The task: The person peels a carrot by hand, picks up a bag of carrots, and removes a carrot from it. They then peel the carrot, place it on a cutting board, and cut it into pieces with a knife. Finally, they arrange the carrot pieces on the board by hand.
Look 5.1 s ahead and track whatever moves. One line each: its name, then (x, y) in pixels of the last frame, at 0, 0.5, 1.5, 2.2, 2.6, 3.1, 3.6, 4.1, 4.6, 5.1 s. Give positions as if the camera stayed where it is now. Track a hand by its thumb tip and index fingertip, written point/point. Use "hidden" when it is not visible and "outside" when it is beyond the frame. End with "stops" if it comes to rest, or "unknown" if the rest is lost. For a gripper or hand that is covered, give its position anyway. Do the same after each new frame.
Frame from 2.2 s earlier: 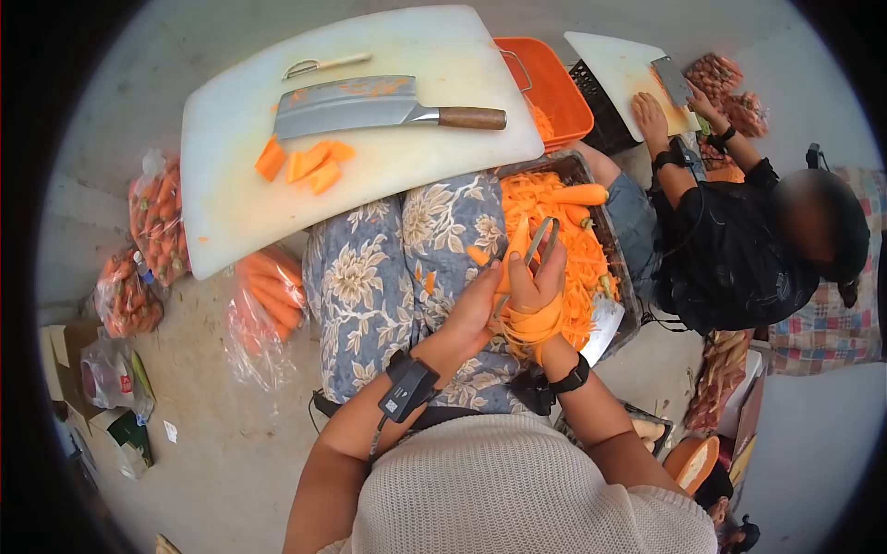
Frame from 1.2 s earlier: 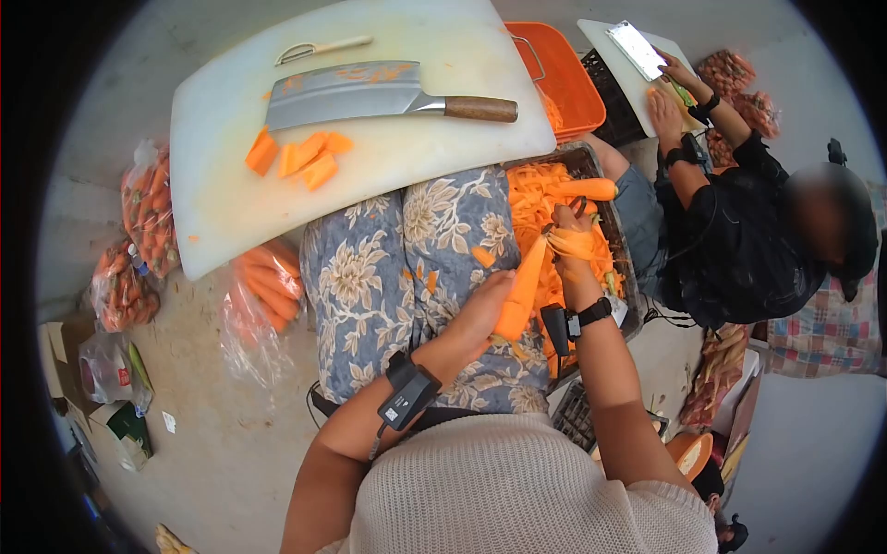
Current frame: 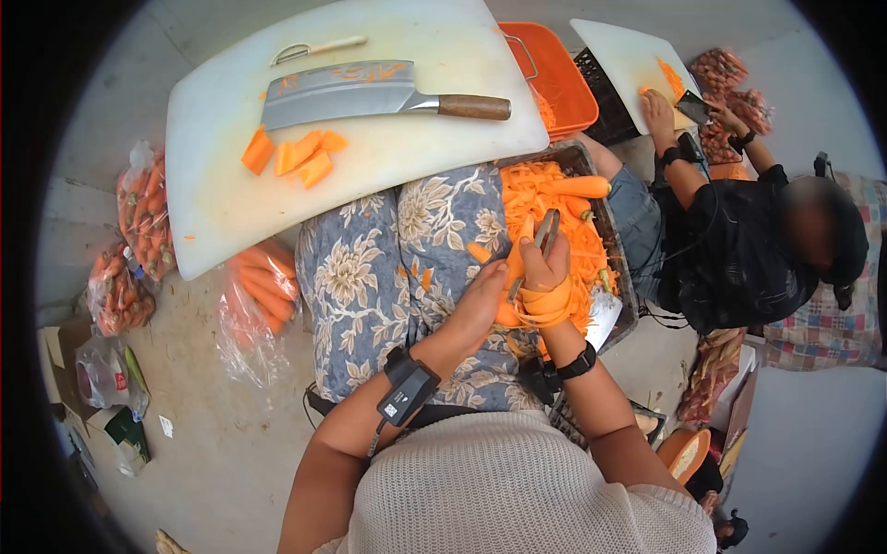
peeled tapered carrot: (514, 274) (519, 290) (522, 290) (524, 282) (528, 269) (549, 273) (526, 190) (526, 190) (526, 190) hidden
metal peeler: (542, 242) (553, 213) (564, 251) (584, 265) (562, 281) (570, 280) (595, 265) (540, 273) hidden hidden
left hand: (500, 267)/(511, 262) (506, 272)/(518, 270) (514, 282)/(526, 275) (511, 278)/(529, 277) (523, 276)/(532, 265) (520, 275)/(539, 274) (550, 302)/(564, 285) (447, 275)/(467, 247) (262, 358)/(270, 351) (255, 348)/(256, 343)
right hand: (527, 239)/(537, 234) (540, 210)/(542, 213) (553, 251)/(553, 258) (582, 289)/(595, 264) (554, 305)/(549, 272) (564, 287)/(558, 267) (590, 249)/(585, 253) (531, 289)/(543, 273) (542, 274)/(546, 272) (549, 273)/(546, 277)

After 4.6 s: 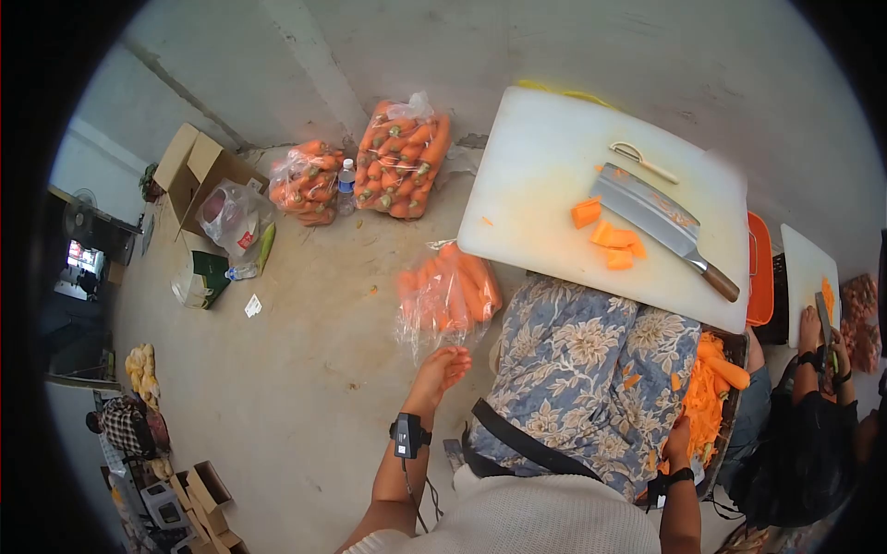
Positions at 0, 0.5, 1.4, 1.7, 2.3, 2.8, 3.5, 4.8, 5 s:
left hand: (454, 349)/(462, 349) (438, 334)/(440, 331) (479, 335)/(485, 330) (455, 356)/(457, 353) (429, 299)/(421, 285) (428, 325)/(426, 324) (441, 329)/(437, 321) (457, 276)/(459, 278) (455, 279)/(454, 280)
right hand: (673, 422)/(676, 422) (678, 423)/(675, 426) (695, 425)/(691, 424) (683, 419)/(675, 418) stops

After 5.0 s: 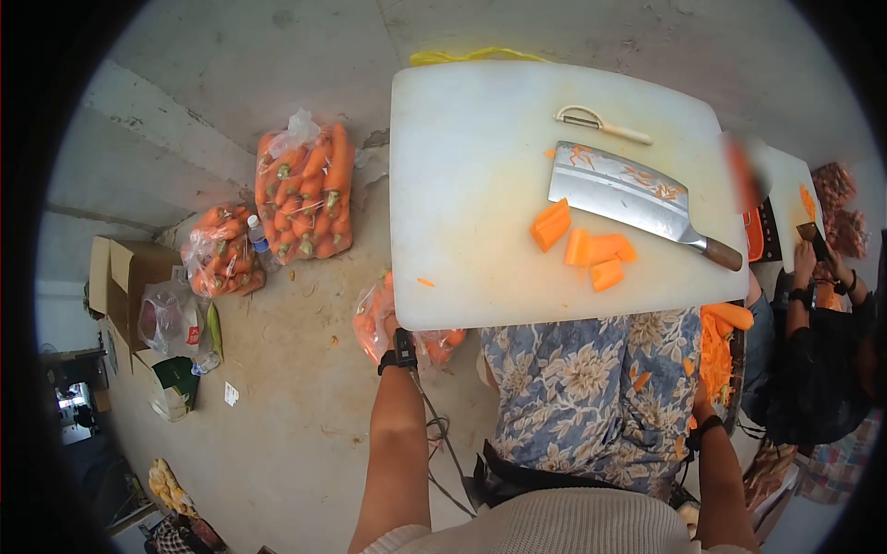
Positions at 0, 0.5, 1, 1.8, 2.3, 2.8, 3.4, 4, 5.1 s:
metal peeler: hidden hidden (697, 371) (744, 448) (759, 413) (748, 379) (740, 363) (735, 355) (758, 384)
open clear plastic bag of carrots: (402, 323) (409, 334) (421, 341) stops
thick carrot with green stem stub: hidden hidden (390, 443) (742, 414) (715, 400) (713, 392) (707, 403) (706, 407) (710, 397)
left hand: (410, 308)/(410, 307) (434, 337)/(426, 332) (371, 459)/(352, 449) (756, 385)/(757, 390) (718, 383)/(729, 393) (719, 375)/(729, 382) (712, 380)/(718, 384) (711, 382)/(712, 395) (711, 375)/(720, 389)
right hand: (695, 372)/(686, 372) (685, 371)/(682, 373) (687, 386)/(690, 383) (746, 440)/(748, 423) (756, 405)/(760, 400) (736, 380)/(737, 384) (733, 361)/(728, 375) (732, 346)/(726, 361) (758, 378)/(751, 377)

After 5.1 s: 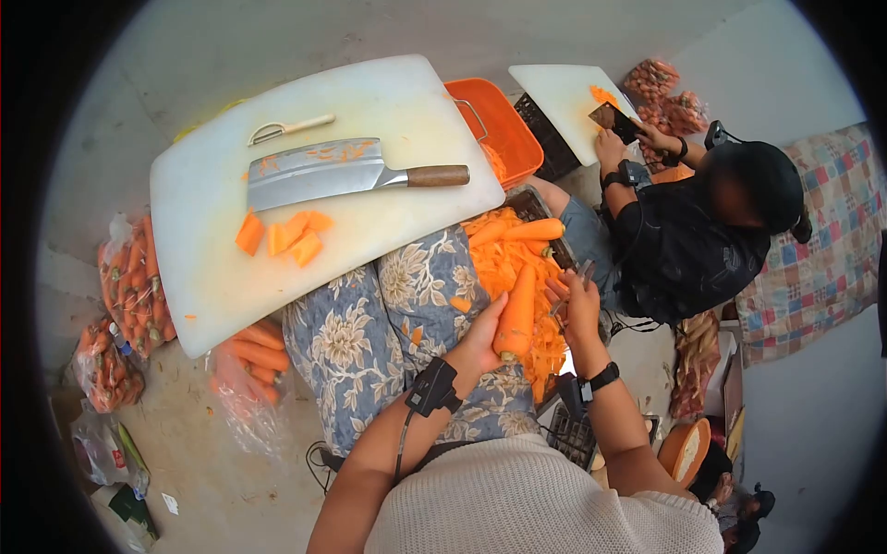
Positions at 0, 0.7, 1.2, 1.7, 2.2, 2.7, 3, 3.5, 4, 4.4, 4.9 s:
metal peeler: (578, 278) (533, 273) (533, 260) (552, 257) (565, 286) (532, 281) (534, 274) (537, 263) (571, 285) (553, 283) (536, 275)
left hand: (502, 293)/(527, 302) (507, 291)/(528, 291) (512, 299)/(526, 309) (519, 302)/(533, 317) (511, 298)/(524, 294) (510, 307)/(518, 301) (511, 310)/(514, 301) (515, 309)/(518, 304) (508, 293)/(529, 289) (502, 288)/(521, 284) (509, 292)/(520, 286)
right hand: (571, 272)/(568, 275) (519, 277)/(528, 288) (522, 255)/(531, 271) (543, 248)/(542, 256) (561, 283)/(561, 284) (520, 285)/(524, 295) (524, 272)/(530, 283) (526, 259)/(526, 268) (555, 282)/(557, 292) (537, 281)/(546, 280) (519, 282)/(532, 287)

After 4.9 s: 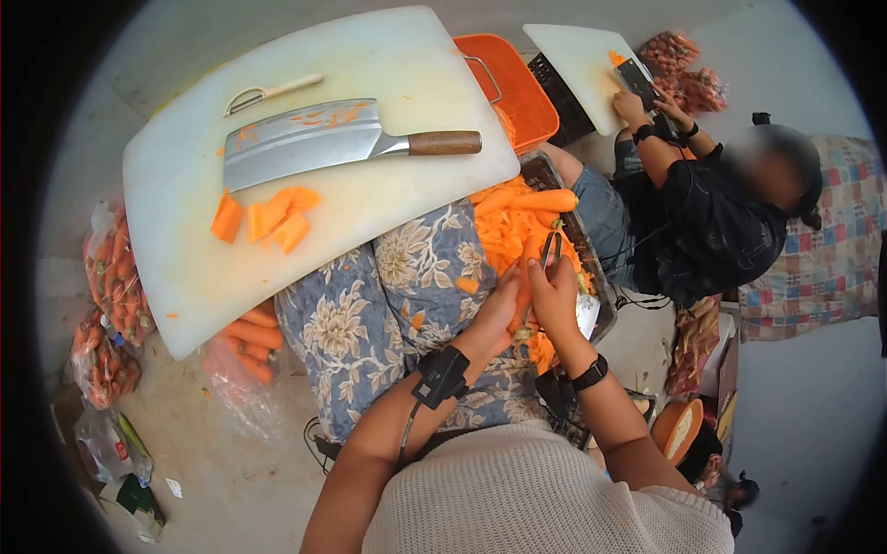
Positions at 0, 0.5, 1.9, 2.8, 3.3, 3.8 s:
metal peeler: (550, 256) (544, 235) (548, 260) (554, 236) (550, 249) (573, 278)
thick carrot with green stem stub: (524, 288) (528, 304) (521, 295) (533, 308) (534, 308) (528, 296)
left hand: (519, 272)/(530, 264) (518, 283)/(524, 276) (512, 276)/(531, 272) (523, 287)/(535, 291) (526, 288)/(539, 295) (520, 281)/(536, 278)
right hand: (531, 263)/(545, 269) (531, 234)/(539, 244) (529, 272)/(541, 273) (542, 228)/(536, 239) (546, 235)/(540, 245) (561, 274)/(556, 275)

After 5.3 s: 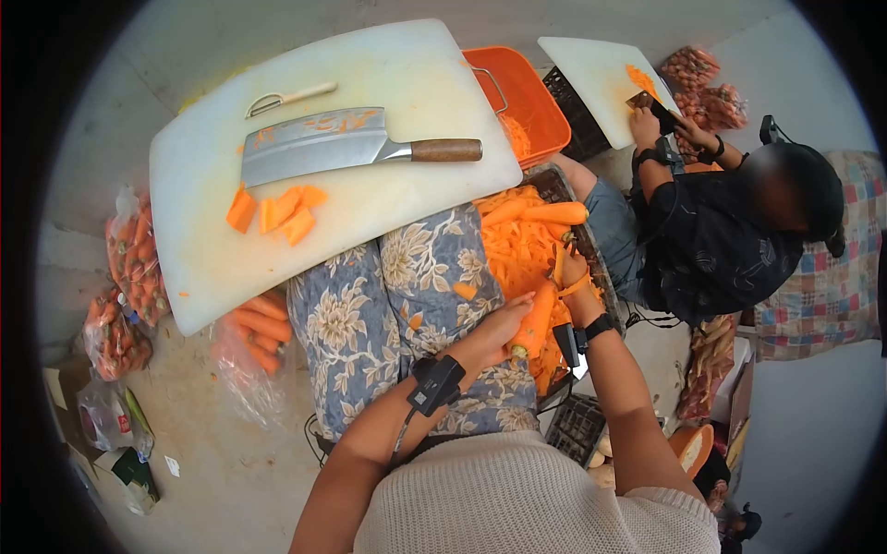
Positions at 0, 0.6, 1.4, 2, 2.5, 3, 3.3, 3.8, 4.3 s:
metal peeler: (567, 247) (582, 292) (554, 269) (551, 255) (567, 256) (589, 293) (564, 295) (568, 267) (565, 248)
thick carrot with green stem stub: (535, 317) (528, 304) (527, 309) (531, 321) (537, 324) (532, 308) (525, 301) (533, 318) (533, 322)
left hand: (527, 303)/(534, 296) (517, 289)/(541, 298) (523, 290)/(534, 292) (525, 296)/(535, 304) (533, 310)/(542, 317) (520, 292)/(545, 298) (517, 287)/(540, 290) (526, 295)/(534, 298) (530, 298)/(538, 304)
right hand: (559, 243)/(551, 250) (570, 288)/(571, 291) (538, 271)/(546, 282) (540, 250)/(548, 267) (560, 253)/(557, 258) (576, 289)/(573, 294) (547, 290)/(557, 285) (554, 262)/(560, 270) (559, 241)/(560, 257)

